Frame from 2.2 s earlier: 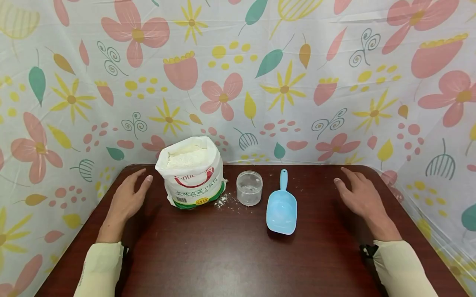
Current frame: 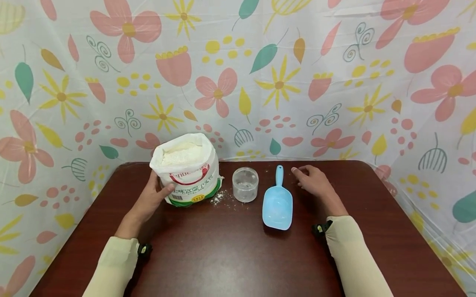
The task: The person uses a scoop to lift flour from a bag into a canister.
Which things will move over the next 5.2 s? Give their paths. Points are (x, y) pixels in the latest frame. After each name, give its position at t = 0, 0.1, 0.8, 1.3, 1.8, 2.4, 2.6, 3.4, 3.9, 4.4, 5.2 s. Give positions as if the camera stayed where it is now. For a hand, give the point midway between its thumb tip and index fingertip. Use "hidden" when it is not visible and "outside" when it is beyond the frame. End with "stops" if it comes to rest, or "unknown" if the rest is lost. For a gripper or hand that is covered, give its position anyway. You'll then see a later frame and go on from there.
light blue plastic scoop: (278, 202) (278, 202) (278, 202) (278, 202) (277, 202) (277, 196) (277, 194) (268, 183) (261, 172) (250, 159) (234, 143)
right hand: (304, 170) (301, 170) (288, 175) (285, 176) (285, 176) (290, 166) (290, 163) (292, 151) (289, 141) (285, 132) (276, 127)

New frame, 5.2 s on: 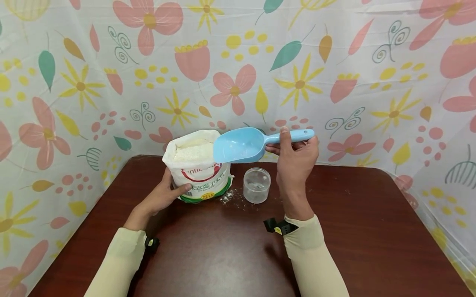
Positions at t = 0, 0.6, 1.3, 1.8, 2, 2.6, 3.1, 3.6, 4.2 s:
light blue plastic scoop: (251, 144) (243, 141) (234, 145) (233, 147) (232, 148) (230, 148) (228, 147) (225, 148) (221, 149)
right hand: (296, 129) (284, 128) (270, 130) (266, 130) (264, 131) (259, 132) (256, 134) (252, 134) (247, 134)

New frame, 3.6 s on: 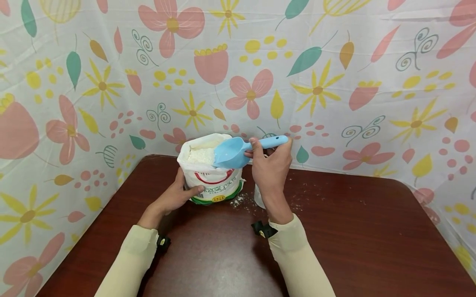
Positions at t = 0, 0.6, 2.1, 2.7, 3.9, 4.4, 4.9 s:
light blue plastic scoop: (240, 152) (235, 152) (233, 150) (239, 146) (258, 142) (267, 143) (281, 144)
right hand: (268, 139) (263, 139) (263, 139) (273, 136) (298, 134) (311, 134) (330, 138)

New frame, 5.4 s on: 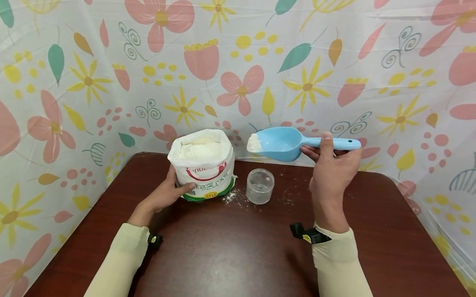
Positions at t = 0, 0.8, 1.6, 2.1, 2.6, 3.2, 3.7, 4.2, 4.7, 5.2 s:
light blue plastic scoop: (289, 144) (303, 150) (303, 156) (300, 158) (298, 160) (296, 163) (294, 165) (292, 167) stops
right hand: (339, 135) (353, 143) (352, 143) (345, 144) (341, 145) (339, 147) (336, 149) (332, 150) (330, 151) (328, 151)

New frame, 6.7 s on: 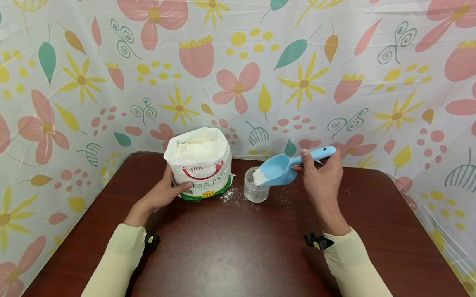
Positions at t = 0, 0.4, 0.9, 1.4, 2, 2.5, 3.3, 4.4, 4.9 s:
light blue plastic scoop: (283, 168) (283, 168) (282, 168) (279, 167) (278, 167) (276, 166) stops
right hand: (317, 149) (315, 150) (313, 150) (308, 150) (302, 150) (297, 148) (294, 147) (297, 145) (303, 143)

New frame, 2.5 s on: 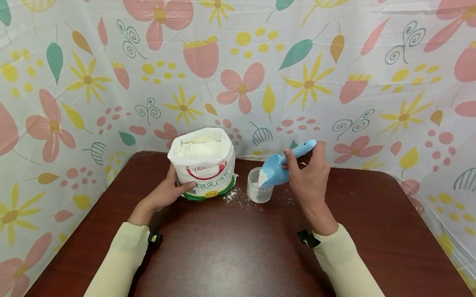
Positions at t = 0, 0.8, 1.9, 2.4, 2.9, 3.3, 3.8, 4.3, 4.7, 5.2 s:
light blue plastic scoop: (280, 167) (278, 166) (277, 166) (279, 164) (281, 161) (281, 159) (278, 153) (271, 148) (269, 144) (264, 143)
right hand: (301, 149) (298, 148) (301, 146) (307, 144) (312, 140) (317, 137) (321, 133) (310, 129) (308, 128) (300, 128)

